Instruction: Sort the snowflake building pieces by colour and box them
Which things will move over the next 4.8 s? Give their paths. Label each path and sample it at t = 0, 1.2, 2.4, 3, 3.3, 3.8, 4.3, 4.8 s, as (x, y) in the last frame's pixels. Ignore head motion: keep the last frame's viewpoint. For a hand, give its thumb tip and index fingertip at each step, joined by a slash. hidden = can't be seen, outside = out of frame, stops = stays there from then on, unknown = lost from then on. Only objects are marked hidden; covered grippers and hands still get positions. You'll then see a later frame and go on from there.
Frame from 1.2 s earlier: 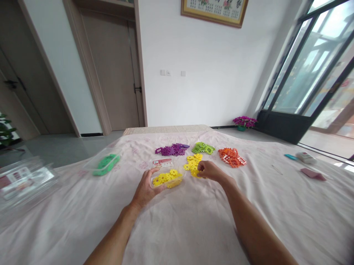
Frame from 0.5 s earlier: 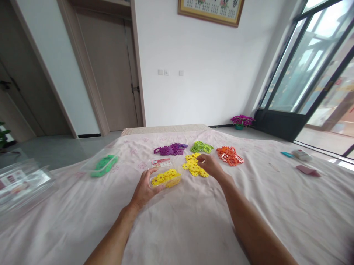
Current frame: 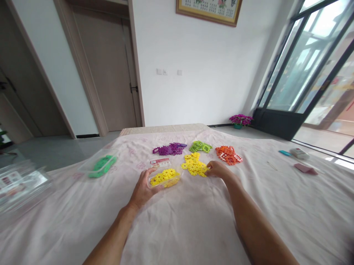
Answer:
yellow snowflake building pieces: (196, 166) (179, 168) (194, 165) (193, 163) (193, 163) (195, 167) stops
right hand: (207, 174)/(207, 168) (182, 168)/(178, 164) (195, 167)/(197, 164) (179, 169)/(177, 163) (197, 167)/(195, 164) (202, 176)/(204, 173) (201, 175)/(200, 170) (196, 176)/(197, 172)

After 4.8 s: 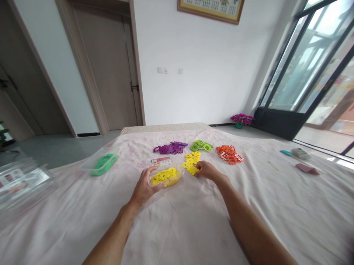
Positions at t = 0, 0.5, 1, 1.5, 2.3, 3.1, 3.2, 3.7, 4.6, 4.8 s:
yellow snowflake building pieces: (194, 167) (188, 162) (191, 162) (191, 164) (190, 160) (189, 160) (190, 159) (187, 161) (186, 165) (187, 165)
right hand: (197, 175)/(198, 171) (188, 165)/(191, 167) (191, 166)/(191, 165) (191, 171)/(192, 166) (195, 164)/(190, 156) (192, 162)/(189, 159) (194, 161)/(190, 157) (189, 161)/(184, 156) (185, 170)/(184, 162) (185, 170)/(182, 164)

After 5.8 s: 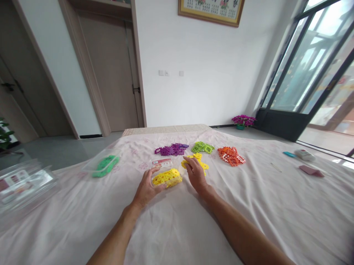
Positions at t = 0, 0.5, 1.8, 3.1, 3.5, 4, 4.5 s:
yellow snowflake building pieces: (185, 163) (193, 159) (189, 160) (192, 170) stops
right hand: (186, 164)/(182, 159) (195, 165)/(192, 158) (191, 164)/(190, 158) (195, 164)/(191, 164) (193, 164)/(190, 166) stops

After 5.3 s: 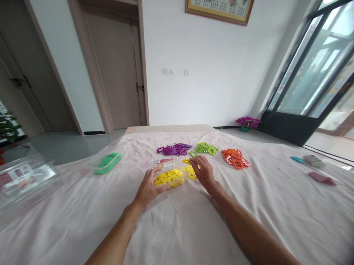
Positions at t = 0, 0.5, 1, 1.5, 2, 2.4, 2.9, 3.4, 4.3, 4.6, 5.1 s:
yellow snowflake building pieces: (190, 171) (190, 171) (190, 171) (189, 168) (185, 169) (187, 167) (188, 167) (192, 161) (200, 173) (198, 171) (196, 171)
right hand: (191, 162)/(189, 162) (190, 167)/(188, 164) (189, 175)/(188, 167) (189, 168)/(189, 169) (188, 166)/(180, 161) (190, 171)/(188, 162) (189, 169)/(187, 169) (195, 161)/(192, 158) (199, 165)/(198, 162) (198, 176)/(195, 166) (193, 170)/(193, 169)

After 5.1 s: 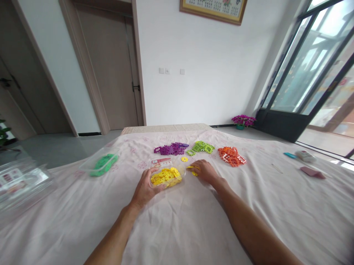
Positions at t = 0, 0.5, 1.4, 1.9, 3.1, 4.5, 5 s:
yellow snowflake building pieces: (193, 170) (184, 163) (196, 171) (196, 170) (198, 168) (186, 160) (186, 161)
right hand: (191, 169)/(190, 168) (186, 164)/(182, 162) (196, 178)/(191, 166) (194, 166)/(193, 168) (198, 170)/(196, 165) (190, 162)/(184, 156) (186, 168)/(182, 160)

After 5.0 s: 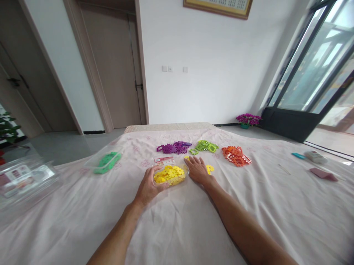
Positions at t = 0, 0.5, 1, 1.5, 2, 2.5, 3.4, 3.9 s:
yellow snowflake building pieces: (189, 160) (187, 166) (189, 160) (205, 176) (204, 170) (203, 168) (206, 173) (204, 171)
right hand: (189, 167)/(185, 159) (189, 167)/(185, 167) (193, 160)/(189, 158) (197, 162)/(194, 159) (202, 171)/(203, 167) (206, 164)/(204, 165) (203, 167)/(202, 162) (207, 176)/(203, 171)

